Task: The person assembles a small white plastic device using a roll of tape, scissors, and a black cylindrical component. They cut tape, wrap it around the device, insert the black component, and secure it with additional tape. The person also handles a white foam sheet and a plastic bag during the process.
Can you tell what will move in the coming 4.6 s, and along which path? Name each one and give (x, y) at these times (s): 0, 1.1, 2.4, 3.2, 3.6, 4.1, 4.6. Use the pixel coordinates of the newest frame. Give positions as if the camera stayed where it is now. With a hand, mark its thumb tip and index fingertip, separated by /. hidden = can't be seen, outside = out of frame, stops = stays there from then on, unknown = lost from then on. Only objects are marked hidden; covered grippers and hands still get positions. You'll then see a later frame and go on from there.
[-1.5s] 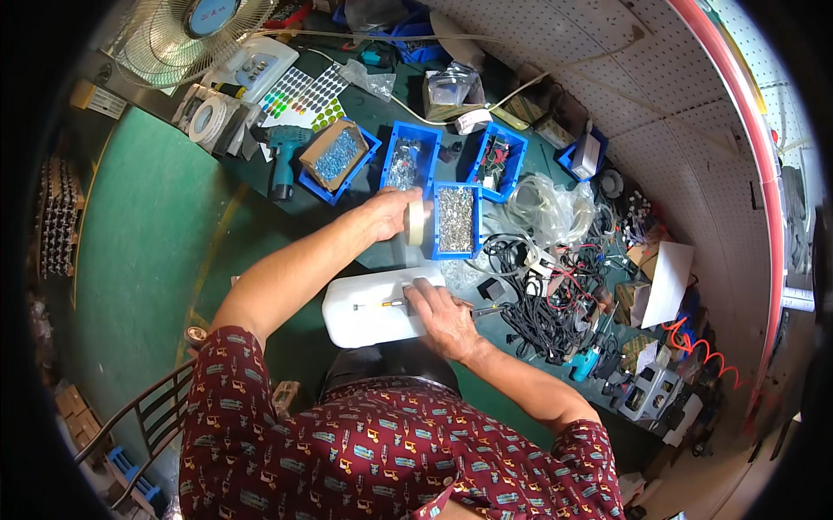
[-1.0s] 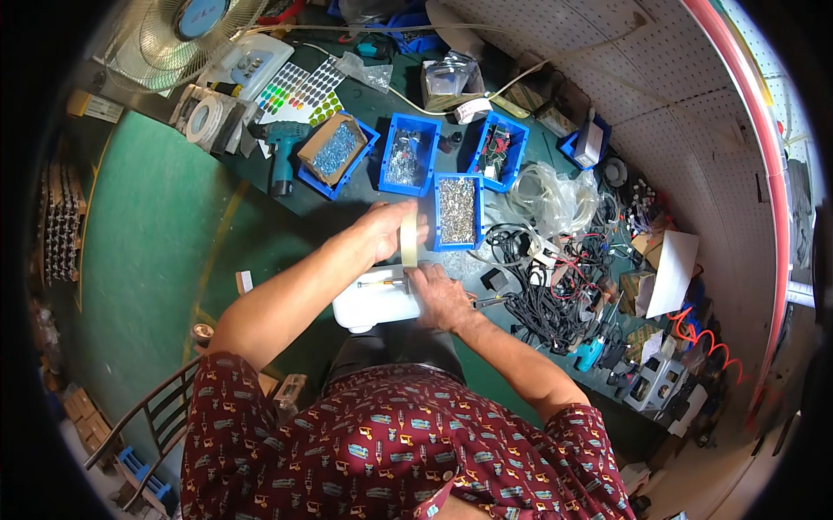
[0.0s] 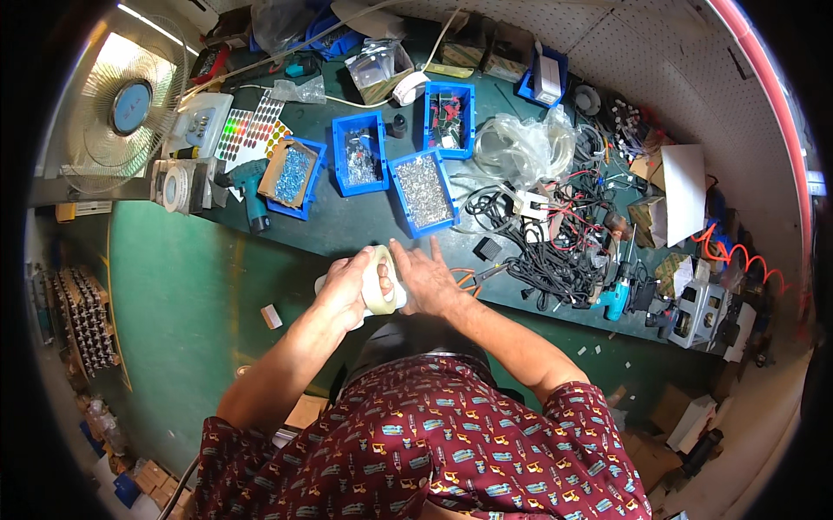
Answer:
white plastic tank: (364, 289) (347, 254) (351, 262) (359, 259) (352, 258) (360, 259) (359, 256)
roll of tape: (379, 279) (384, 295) (390, 309) (385, 307) (383, 305) (384, 307) hidden
left hand: (369, 247)/(380, 257) (383, 267)/(394, 276) (393, 284)/(400, 293) (386, 239)/(382, 230) (376, 228)/(370, 232) (382, 229)/(375, 231) (460, 303)/(462, 288)
right hand: (409, 306)/(398, 242) (392, 286)/(395, 233) (400, 293)/(395, 219) (385, 287)/(417, 267) (375, 287)/(405, 263) (393, 294)/(416, 271) (384, 288)/(399, 271)

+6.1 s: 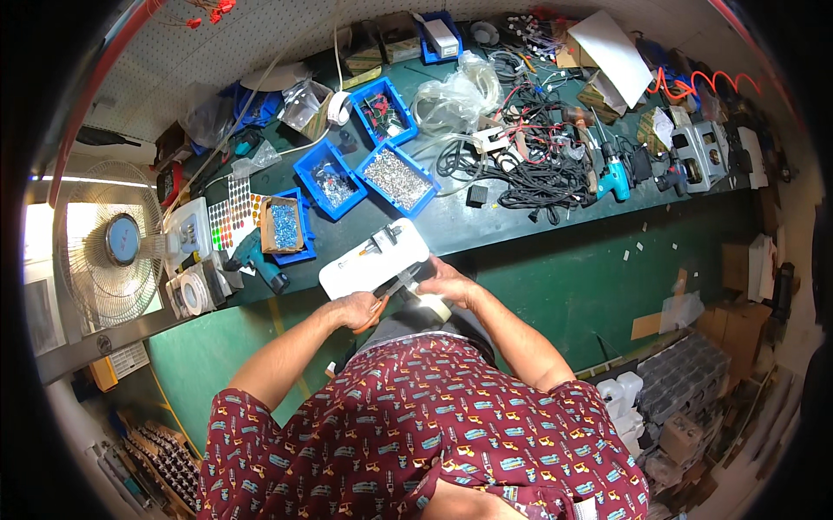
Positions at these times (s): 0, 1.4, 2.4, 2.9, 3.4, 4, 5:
roll of tape: (433, 308) (503, 219) stops
orange-handled scissors: (381, 304) (391, 299) (308, 281) stops
black cylindrical component with brass tip: (383, 240) (383, 240) (385, 240) (386, 241) (392, 243) stops
left hand: (375, 321)/(368, 321) (381, 321)/(379, 314) (367, 262)/(356, 237) (375, 251)/(372, 237) (378, 252)/(372, 246) (382, 245)/(380, 242) (380, 240)/(384, 236)
right hand: (419, 290)/(421, 256) (492, 237)/(497, 211) (411, 268)/(414, 215) (404, 239)/(403, 218) (405, 240)/(405, 230) (405, 242)/(413, 235) (395, 233)/(410, 231)

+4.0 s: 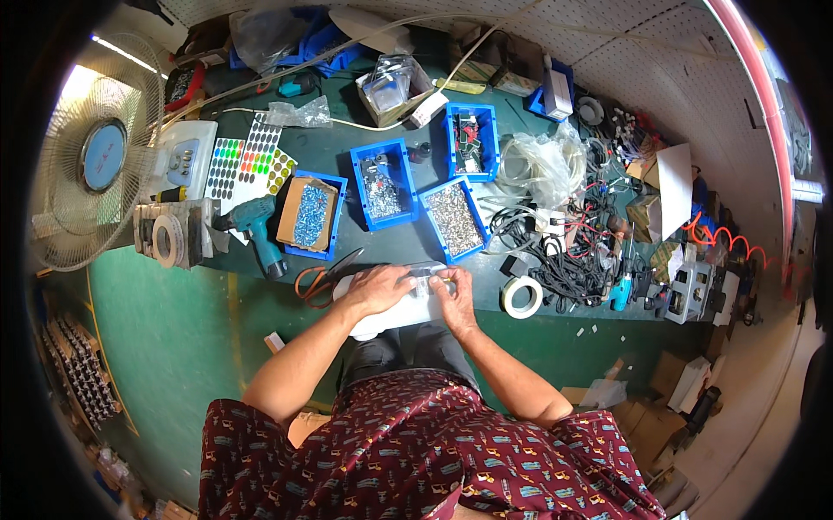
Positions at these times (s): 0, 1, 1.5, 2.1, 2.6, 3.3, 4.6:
white plastic tank: (397, 302) (389, 293) (391, 289) (395, 291) (391, 291) (395, 293) (547, 442)
black cylindrical component with brass tip: (420, 282) (410, 270) (410, 265) (409, 266) (408, 271) (405, 267) hidden
left hand: (414, 283)/(405, 271) (402, 265)/(403, 257) (400, 261)/(399, 248) (397, 287)/(390, 248) (400, 318)/(394, 265) (387, 314)/(391, 282) (551, 383)/(566, 387)
right hand: (431, 282)/(440, 276) (423, 266)/(434, 267) (445, 265)/(444, 262) (448, 287)/(447, 283) (435, 263)/(432, 272) (490, 330)/(484, 332) (529, 444)/(529, 464)

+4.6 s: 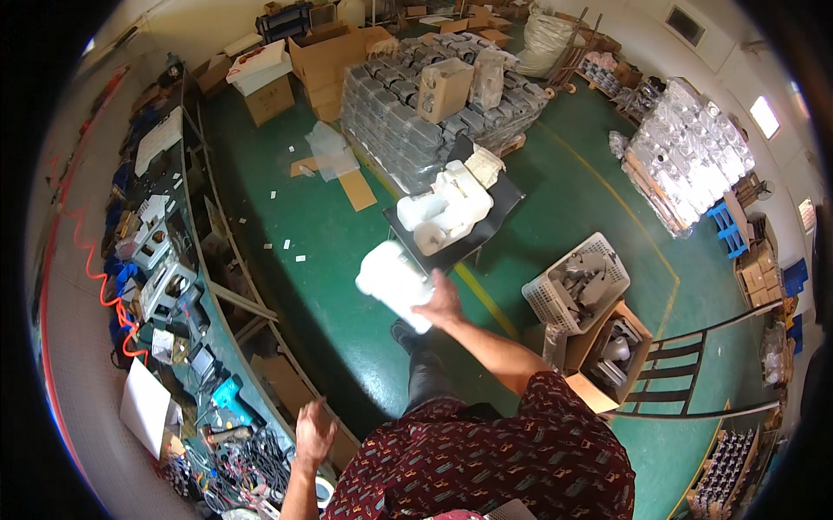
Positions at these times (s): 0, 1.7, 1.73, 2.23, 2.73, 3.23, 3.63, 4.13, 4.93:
white plastic tank: (396, 283) (428, 211) (428, 211) (428, 211) (428, 211) (428, 211) (428, 211) (428, 211) hidden
white plastic tank: (618, 348) (618, 348) (618, 348) (618, 348) (621, 349) (613, 357) (621, 361) (628, 359) (518, 421)
left hand: (335, 422)/(323, 401) (331, 377)/(331, 373) (335, 376)/(335, 372) (416, 400)/(412, 398) (496, 410)/(489, 411) (497, 422)/(492, 424) (495, 434)/(491, 437) (496, 445)/(494, 449) (531, 438)/(508, 427)
right hand: (414, 307)/(436, 269) (495, 469)/(499, 475) (500, 467)/(504, 472) (594, 403)/(597, 399) (606, 354)/(606, 350) (603, 367)/(603, 367) (621, 375)/(621, 374) (628, 367)/(625, 365) (541, 401)/(535, 411)

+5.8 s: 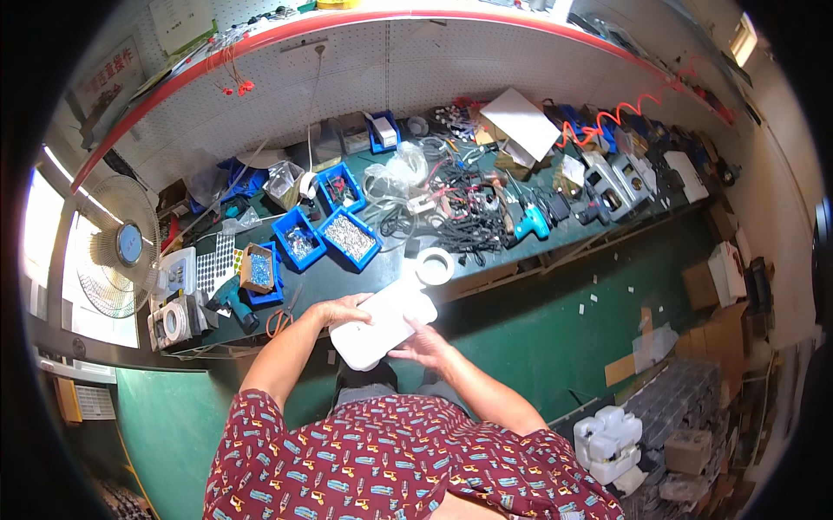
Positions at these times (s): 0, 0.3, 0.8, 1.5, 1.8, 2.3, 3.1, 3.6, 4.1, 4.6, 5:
white plastic tank: (383, 324) (374, 302) (371, 280) stops
small white cardboard box: (384, 131) (384, 131) (384, 131) (384, 131) (380, 131) (373, 141) (351, 250) (335, 261) (334, 256) (346, 277) (353, 284)
small clear plastic bag: hidden hidden hidden hidden hidden hidden hidden hidden (329, 255) (370, 275) (400, 289)
left hand: (369, 325)/(377, 301) (365, 296)/(371, 282) (358, 318)/(348, 282) (368, 247)/(366, 236) (370, 268)/(365, 260) (345, 272)/(334, 265) (349, 236)/(342, 225) (321, 239)/(340, 232) (309, 236)/(341, 234) (328, 258)/(337, 250) (332, 263)/(333, 252)
right hand: (404, 315)/(391, 321) (393, 298)/(382, 305) (400, 293)/(396, 310) (414, 219)/(421, 208) (382, 153)/(395, 136) (391, 148)/(383, 154) (358, 235)/(358, 221) (344, 241)/(347, 230) (355, 232)/(349, 223) (356, 257)/(356, 245) (359, 256)/(367, 242)

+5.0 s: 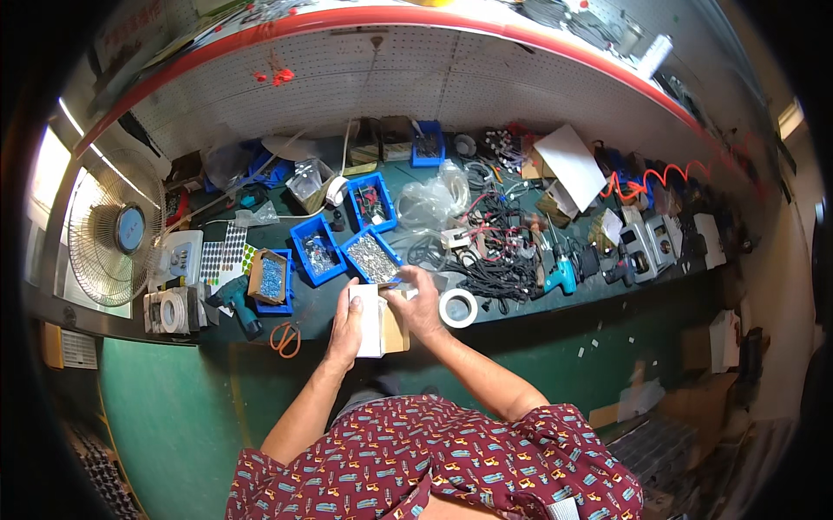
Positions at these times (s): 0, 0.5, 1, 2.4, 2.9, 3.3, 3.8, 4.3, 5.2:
small white cardboard box: (376, 322) (465, 358) (325, 454) hidden hidden hidden hidden hidden hidden
small clear plastic bag: (423, 334) (453, 352) (494, 371) (450, 377) (437, 384) (434, 385) (430, 379) (433, 389) (328, 453)
black cylindrical component with brass tip: hidden hidden (495, 373) (451, 379) (438, 385) (435, 389) (435, 384) (467, 385) (515, 384)
left hand: (357, 297)/(358, 281) (452, 367)/(443, 331) (312, 455)/(315, 454) (421, 367)/(436, 359) (410, 364)/(426, 362) (408, 364)/(423, 362) (408, 370)/(418, 359) (409, 377)/(420, 373) (330, 461)/(329, 456)
right hand: (387, 292)/(398, 278) (470, 331)/(443, 324) (483, 366)/(485, 366) (480, 383)/(478, 373) (463, 398)/(463, 390) (455, 397)/(451, 390) (449, 395)/(446, 395) (459, 366)/(450, 360) (500, 365)/(499, 369)

